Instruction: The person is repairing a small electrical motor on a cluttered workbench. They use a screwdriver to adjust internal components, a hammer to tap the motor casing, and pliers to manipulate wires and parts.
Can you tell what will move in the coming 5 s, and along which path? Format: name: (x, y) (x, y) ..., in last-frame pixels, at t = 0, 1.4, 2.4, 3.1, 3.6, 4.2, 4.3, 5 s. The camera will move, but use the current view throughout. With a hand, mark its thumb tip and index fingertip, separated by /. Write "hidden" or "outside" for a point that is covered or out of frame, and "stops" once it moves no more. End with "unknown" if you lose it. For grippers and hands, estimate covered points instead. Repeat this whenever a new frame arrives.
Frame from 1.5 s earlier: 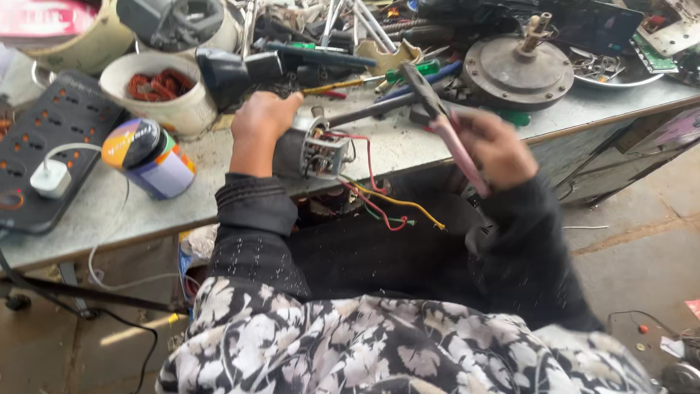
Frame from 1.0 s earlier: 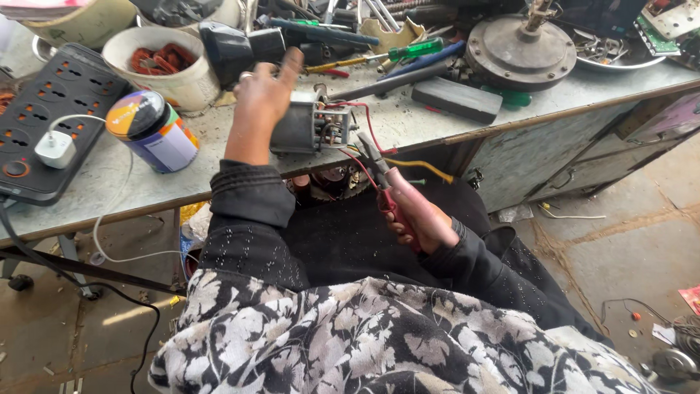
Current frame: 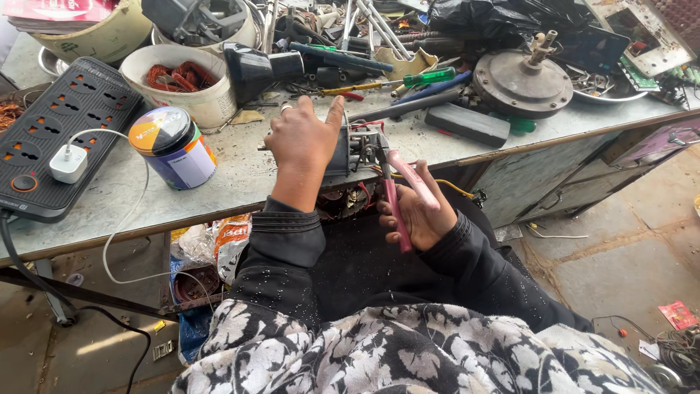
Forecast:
pliers with pink handles: (396, 178) (393, 195) (403, 194) (400, 184) (397, 185) stops
right hand: (427, 156)/(379, 189) (388, 216)/(382, 193) (418, 206)/(386, 197) (409, 191)/(381, 196) (406, 200)/(384, 199) (429, 168)/(379, 198) (424, 172)/(376, 199) (392, 190)/(380, 200)

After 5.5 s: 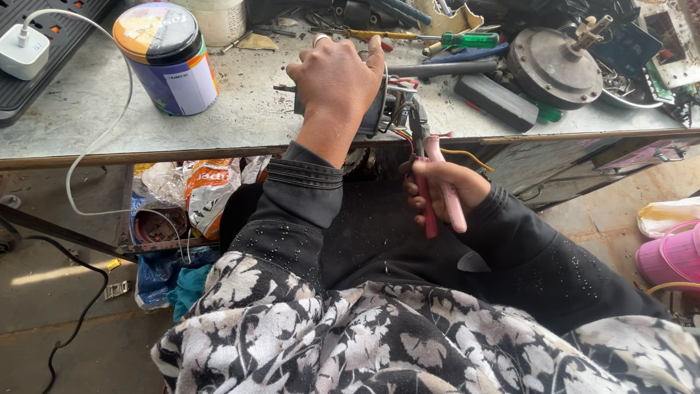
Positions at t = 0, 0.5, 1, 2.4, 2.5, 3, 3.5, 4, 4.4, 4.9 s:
pliers with pink handles: (427, 156) (420, 165) (408, 164) (410, 167) (408, 169) (420, 167) (423, 165) (429, 162) (422, 162) (414, 163)
left hand: (374, 43)/(340, 65) (384, 40)/(345, 66) (383, 30)/(353, 42) (403, 40)/(371, 44) (403, 40)/(371, 45) (420, 29)/(366, 24) (427, 128)/(369, 57) (386, 159)/(375, 61) (380, 142)/(373, 71) (368, 131)/(365, 73)
right hand: (423, 168)/(406, 171) (410, 191)/(405, 174) (394, 190)/(392, 172) (396, 198)/(395, 170) (396, 198)/(395, 173) (416, 200)/(405, 179) (415, 177)/(403, 173) (420, 180)/(411, 176) (410, 188)/(406, 170) (400, 190)/(397, 162)

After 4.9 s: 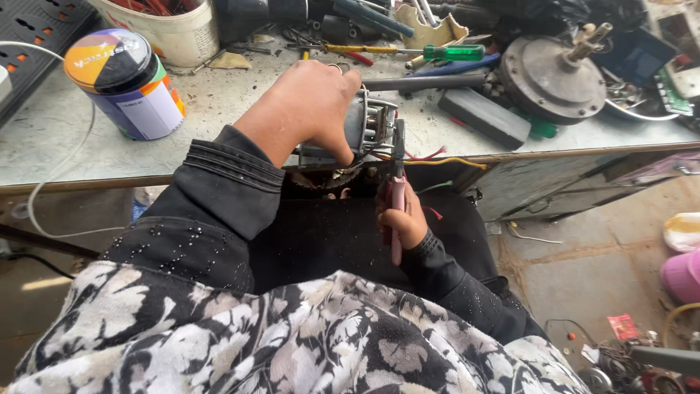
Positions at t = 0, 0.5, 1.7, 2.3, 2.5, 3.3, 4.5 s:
small grey electric motor with colored wires: (350, 127) (346, 128) (347, 139) (345, 139) (345, 137) (348, 138) (341, 143)
pliers with pink handles: (397, 186) (390, 188) (412, 193) (412, 191) (412, 190) (398, 195) (397, 226)
left hand: (340, 158)/(335, 96) (334, 163)/(336, 96) (345, 181)/(330, 103) (345, 180)/(329, 97) (345, 179)/(328, 100) (339, 175)/(329, 104) (334, 181)/(330, 102)
right hand: (383, 215)/(380, 185) (379, 218)/(380, 187) (431, 206)/(397, 195) (432, 201)/(400, 197) (449, 177)/(395, 197) (387, 227)/(385, 202) (400, 250)/(376, 214)

